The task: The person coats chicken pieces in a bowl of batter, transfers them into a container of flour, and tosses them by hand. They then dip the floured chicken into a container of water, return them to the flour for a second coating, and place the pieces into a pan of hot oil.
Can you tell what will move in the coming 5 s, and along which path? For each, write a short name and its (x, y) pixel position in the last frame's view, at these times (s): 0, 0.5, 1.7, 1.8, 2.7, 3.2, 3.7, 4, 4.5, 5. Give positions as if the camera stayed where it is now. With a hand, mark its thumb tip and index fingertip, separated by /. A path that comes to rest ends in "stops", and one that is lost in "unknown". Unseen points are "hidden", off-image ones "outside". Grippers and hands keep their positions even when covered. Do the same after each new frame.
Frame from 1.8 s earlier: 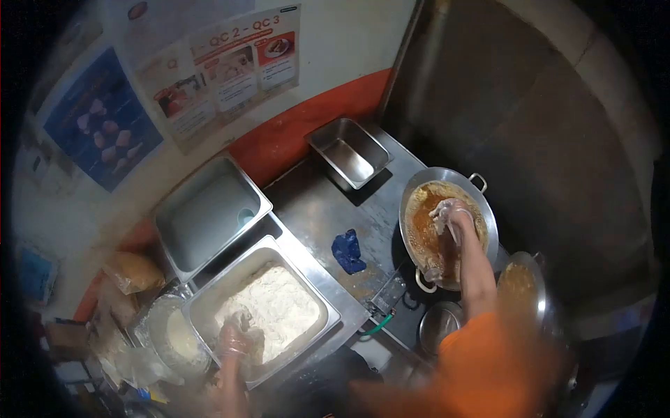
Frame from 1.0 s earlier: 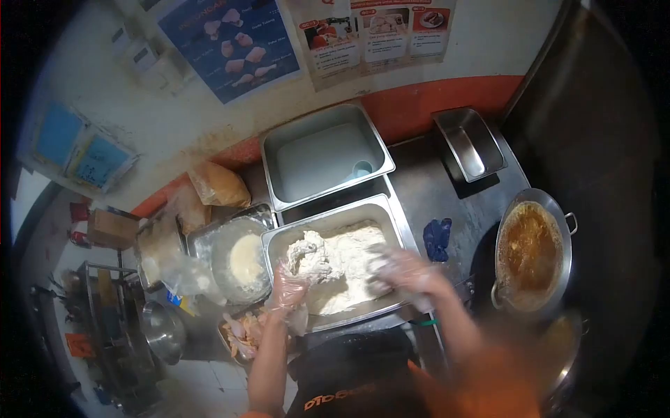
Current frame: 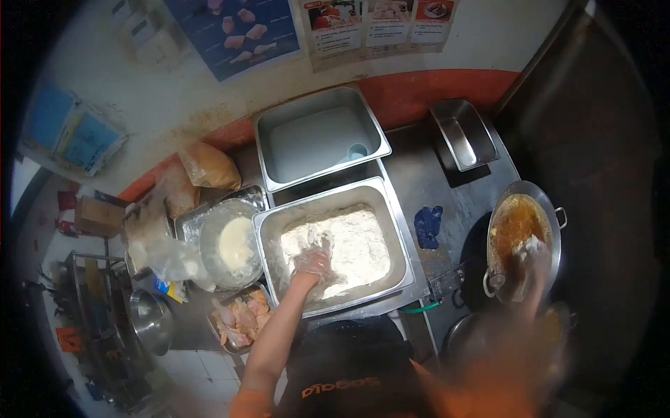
chicken piece: hidden hidden hidden hidden hidden hidden hidden (223, 336) (212, 352) (243, 337)
chicken piece: hidden hidden hidden hidden hidden hidden hidden hidden (219, 321) (295, 289)
left hand: (328, 261)/(322, 240) (331, 275)/(332, 268) (314, 232)/(316, 235) (313, 238)/(320, 241) (313, 242)/(326, 233) (316, 273)/(320, 241) (223, 323)/(222, 317) (232, 334)/(225, 338) (208, 346)/(210, 347) (233, 319)/(225, 295)
right hand: (531, 246)/(532, 241) (553, 214)/(558, 203) (336, 230)/(339, 225) (333, 241)/(334, 228) (328, 243)/(327, 234) (345, 217)/(345, 201) (257, 309)/(252, 303) (231, 326)/(232, 306) (213, 323)/(216, 313) (282, 278)/(285, 272)

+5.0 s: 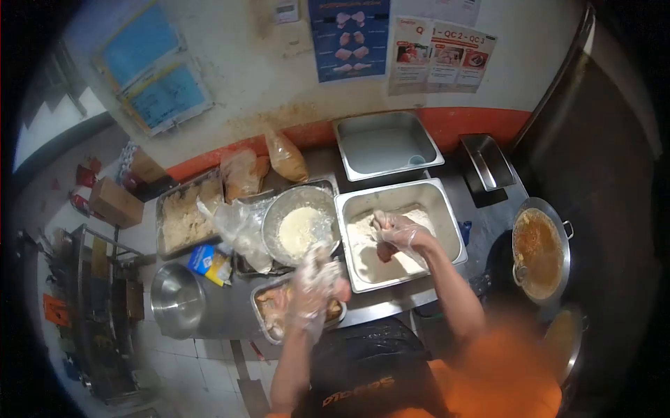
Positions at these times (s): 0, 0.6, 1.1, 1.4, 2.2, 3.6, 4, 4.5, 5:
chicken piece: (337, 288) (385, 252) hidden hidden hidden hidden hidden hidden (372, 225)
chicken piece: (385, 249) (403, 252) hidden hidden hidden hidden hidden hidden hidden
left hand: (334, 266)/(324, 246) (370, 222)/(380, 232) (368, 220)/(375, 232) (369, 208)/(379, 217) (376, 236)/(371, 244) (362, 233)/(364, 239) (369, 212)/(371, 221) (385, 248)/(370, 232) (374, 234)/(373, 217)
right hand: (376, 237)/(376, 234) (401, 235)/(399, 235) (405, 245)/(411, 232) (402, 230)/(408, 222) (395, 257)/(401, 248) (392, 254)/(401, 235) (381, 235)/(391, 220) (394, 253)/(396, 239) (415, 228)/(411, 215)

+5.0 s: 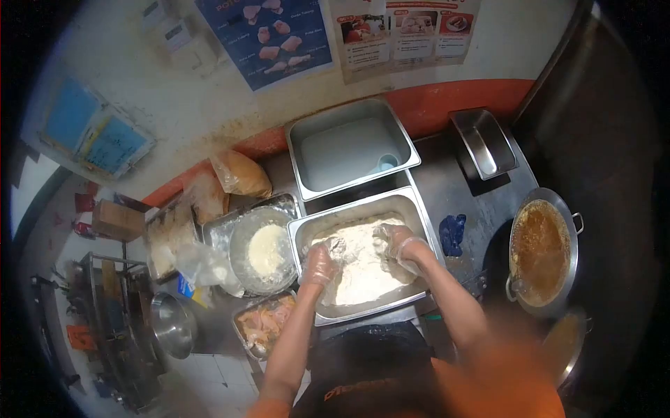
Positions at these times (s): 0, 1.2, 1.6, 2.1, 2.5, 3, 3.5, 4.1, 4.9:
chicken piece: (333, 249) (349, 251) (336, 258) (333, 150) (335, 169) (343, 164) (326, 157) (353, 273) (350, 254)
chicken piece: hidden (351, 278) (339, 269) (335, 168) (337, 180) (334, 177) (331, 171) (363, 257) hidden
left hand: (336, 259)/(334, 239) (345, 257)/(344, 242) (332, 252)/(325, 236) (325, 154)/(329, 137) (329, 163)/(332, 155) (347, 171)/(349, 161) (330, 154)/(330, 148) (351, 245)/(341, 216) (334, 244)/(338, 247)
right hand: (385, 248)/(382, 230) (374, 258)/(373, 252) (385, 254)/(385, 244) (359, 270)/(354, 225) (352, 271)/(338, 234) (336, 277)/(324, 254) (348, 281)/(339, 270) (394, 265)/(398, 249) (358, 269)/(369, 249)

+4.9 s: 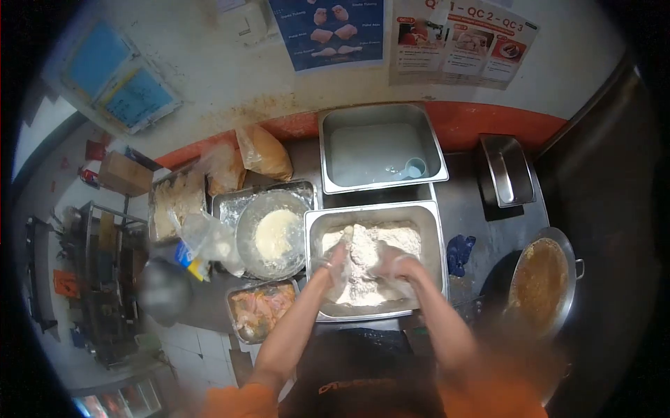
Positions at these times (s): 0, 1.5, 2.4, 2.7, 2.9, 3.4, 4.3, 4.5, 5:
chicken piece: (361, 256) (360, 272) (353, 272) (347, 258) (343, 249) (336, 241) hidden hidden (331, 255)
left hand: (345, 242)/(347, 245) (343, 236)/(341, 242) (330, 231)/(333, 220) (327, 236)/(334, 219) (316, 237)/(337, 222) (333, 251)/(337, 242) (360, 266)/(346, 249) (366, 266)/(347, 256) (340, 273)/(331, 254)
right hand: (368, 272)/(380, 254) (358, 258)/(378, 246) (350, 299)/(362, 270) (350, 302)/(350, 288) (345, 308)/(342, 296) (383, 272)/(379, 264) (379, 257)/(389, 243) stops

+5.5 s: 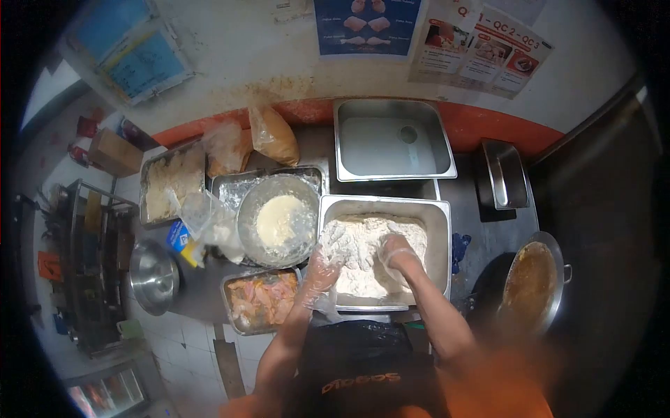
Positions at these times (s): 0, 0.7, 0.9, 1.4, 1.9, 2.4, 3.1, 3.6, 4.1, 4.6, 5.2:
chicken piece: (336, 242) (338, 244) (335, 244) (333, 244) (348, 241) (363, 239) (363, 242) (374, 239) (349, 235) (370, 232) (375, 131)
chicken piece: hidden hidden hidden (391, 247) (389, 242) (388, 237) (386, 240) (394, 234) (409, 235) (387, 237) (398, 135)
left hand: (340, 259)/(336, 238) (336, 257)/(333, 242) (332, 255)/(332, 240) (327, 259)/(324, 243) (351, 248)/(350, 247) (367, 247)/(356, 236) (364, 250)/(356, 239) (375, 244)/(372, 235) (362, 248)/(359, 228) (372, 242)/(371, 220) (374, 144)/(376, 128)
right hand: (378, 253)/(382, 253) (370, 256)/(377, 237) (384, 247)/(394, 228) (348, 261)/(360, 247) (388, 238)/(393, 220) (393, 244)/(394, 237) (390, 250)/(389, 239) (393, 237)/(396, 232) (400, 239)/(403, 235) (386, 243)/(389, 239) (397, 144)/(394, 136)

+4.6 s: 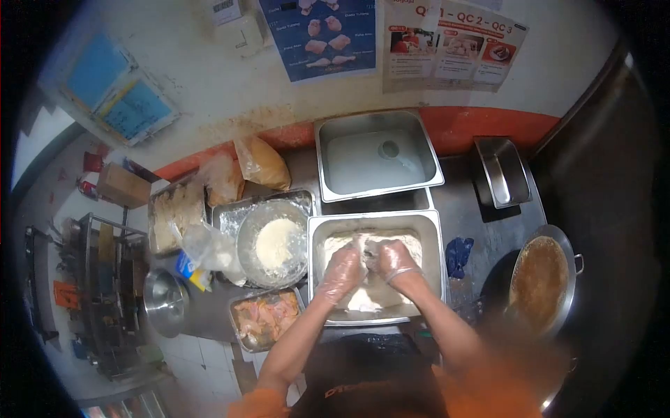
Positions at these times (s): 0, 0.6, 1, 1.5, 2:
chicken piece: (357, 249) (352, 149) (352, 157) (351, 143) (349, 151)
chicken piece: (373, 253) (376, 150) (377, 153) (364, 143) (369, 156)
left hand: (359, 258)/(357, 237) (353, 162)/(353, 146) (349, 160)/(351, 157) (355, 151)/(352, 136) (349, 156)/(351, 150)
right hand: (372, 259)/(375, 254) (375, 159)/(372, 151) (376, 150)/(374, 150) (365, 143)/(364, 142) (372, 162)/(366, 158)

